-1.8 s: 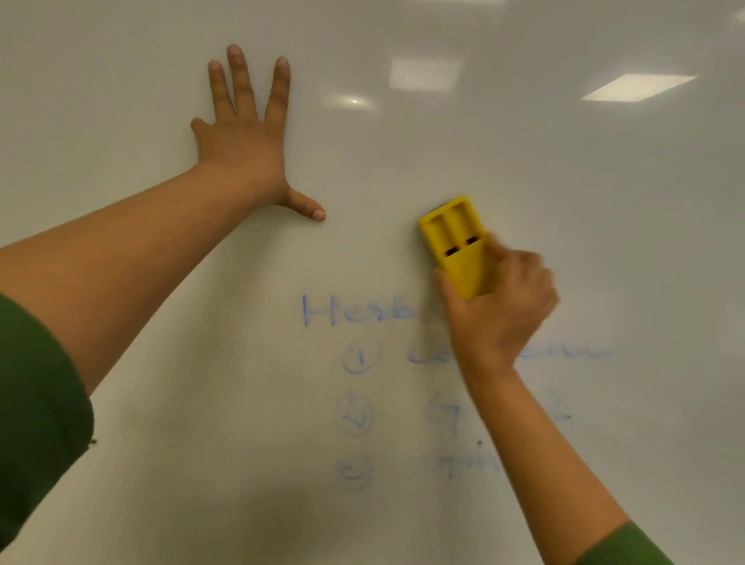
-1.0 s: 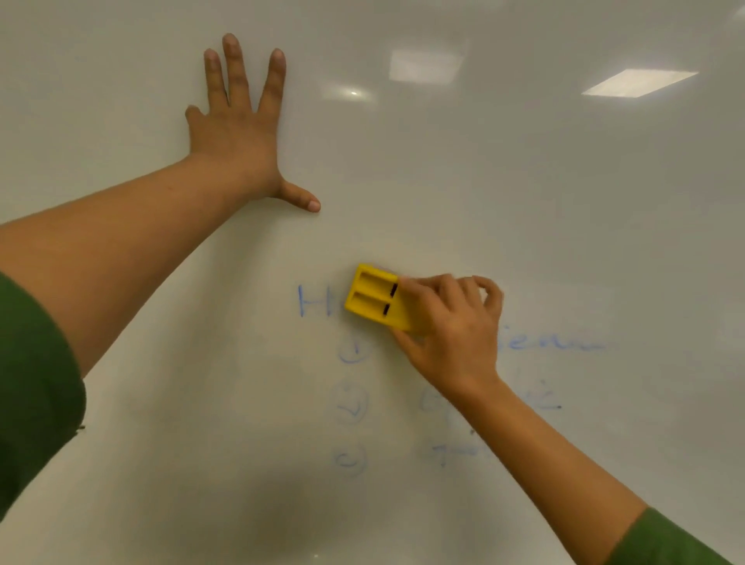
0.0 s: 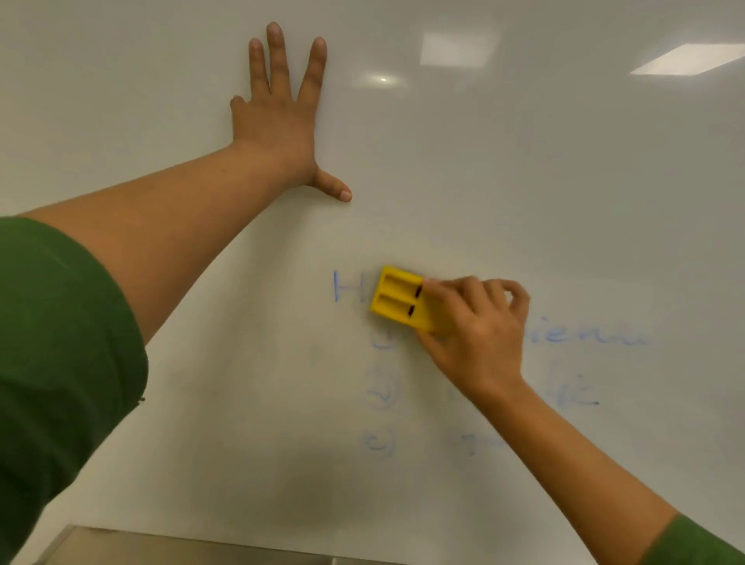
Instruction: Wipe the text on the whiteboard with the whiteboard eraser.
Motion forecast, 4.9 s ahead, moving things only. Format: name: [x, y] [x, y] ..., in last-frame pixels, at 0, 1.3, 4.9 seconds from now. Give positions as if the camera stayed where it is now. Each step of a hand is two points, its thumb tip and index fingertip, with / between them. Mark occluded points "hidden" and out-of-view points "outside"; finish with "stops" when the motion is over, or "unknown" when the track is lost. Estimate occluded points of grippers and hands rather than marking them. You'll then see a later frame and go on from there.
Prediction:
yellow whiteboard eraser: [418, 302] [356, 285] hidden
right hand: [426, 312]/[431, 280] [362, 300]/[361, 263] unknown

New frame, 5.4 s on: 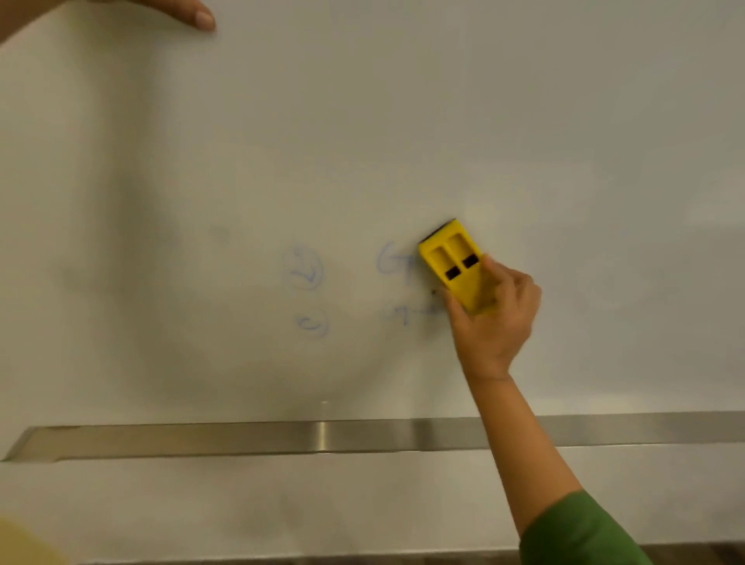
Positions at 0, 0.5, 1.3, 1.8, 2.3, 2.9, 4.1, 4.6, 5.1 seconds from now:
yellow whiteboard eraser: hidden [479, 246] [529, 250] [478, 233] [429, 224] [341, 276] [343, 349] [387, 330] [474, 303]

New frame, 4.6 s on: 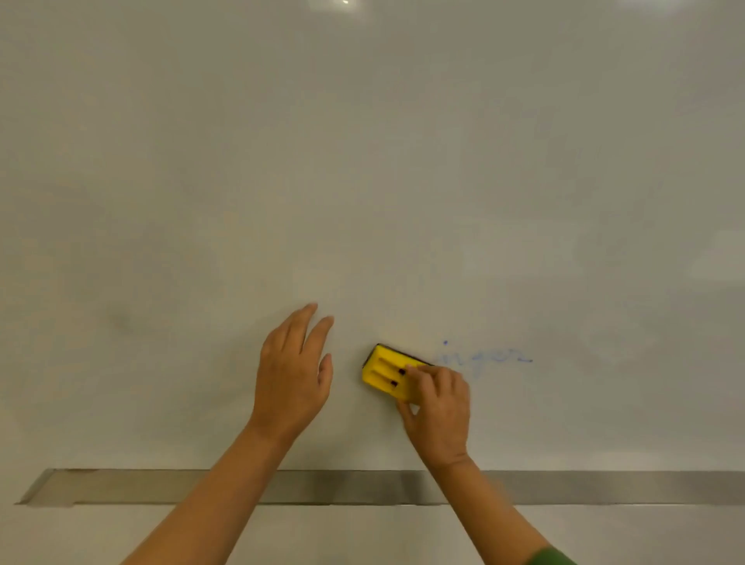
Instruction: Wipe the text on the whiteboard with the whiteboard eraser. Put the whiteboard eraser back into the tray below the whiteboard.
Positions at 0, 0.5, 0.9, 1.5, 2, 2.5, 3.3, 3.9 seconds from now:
yellow whiteboard eraser: [404, 377] [484, 354] [517, 365] [456, 406] [397, 324] [409, 429] [454, 479] [462, 484]
left hand: [323, 352]/[324, 319] [357, 401]/[357, 373] [375, 404]/[374, 384] [340, 445]/[345, 425] [342, 472]/[347, 444] [293, 489]/[296, 466] [331, 482]/[334, 463] [405, 492]/[389, 452]
right hand: [399, 391]/[410, 365] [460, 362]/[500, 353] [512, 380]/[537, 358] [445, 415]/[456, 394] [397, 339]/[408, 310] [408, 441]/[395, 422] [456, 526]/[444, 480] [461, 496]/[447, 471]

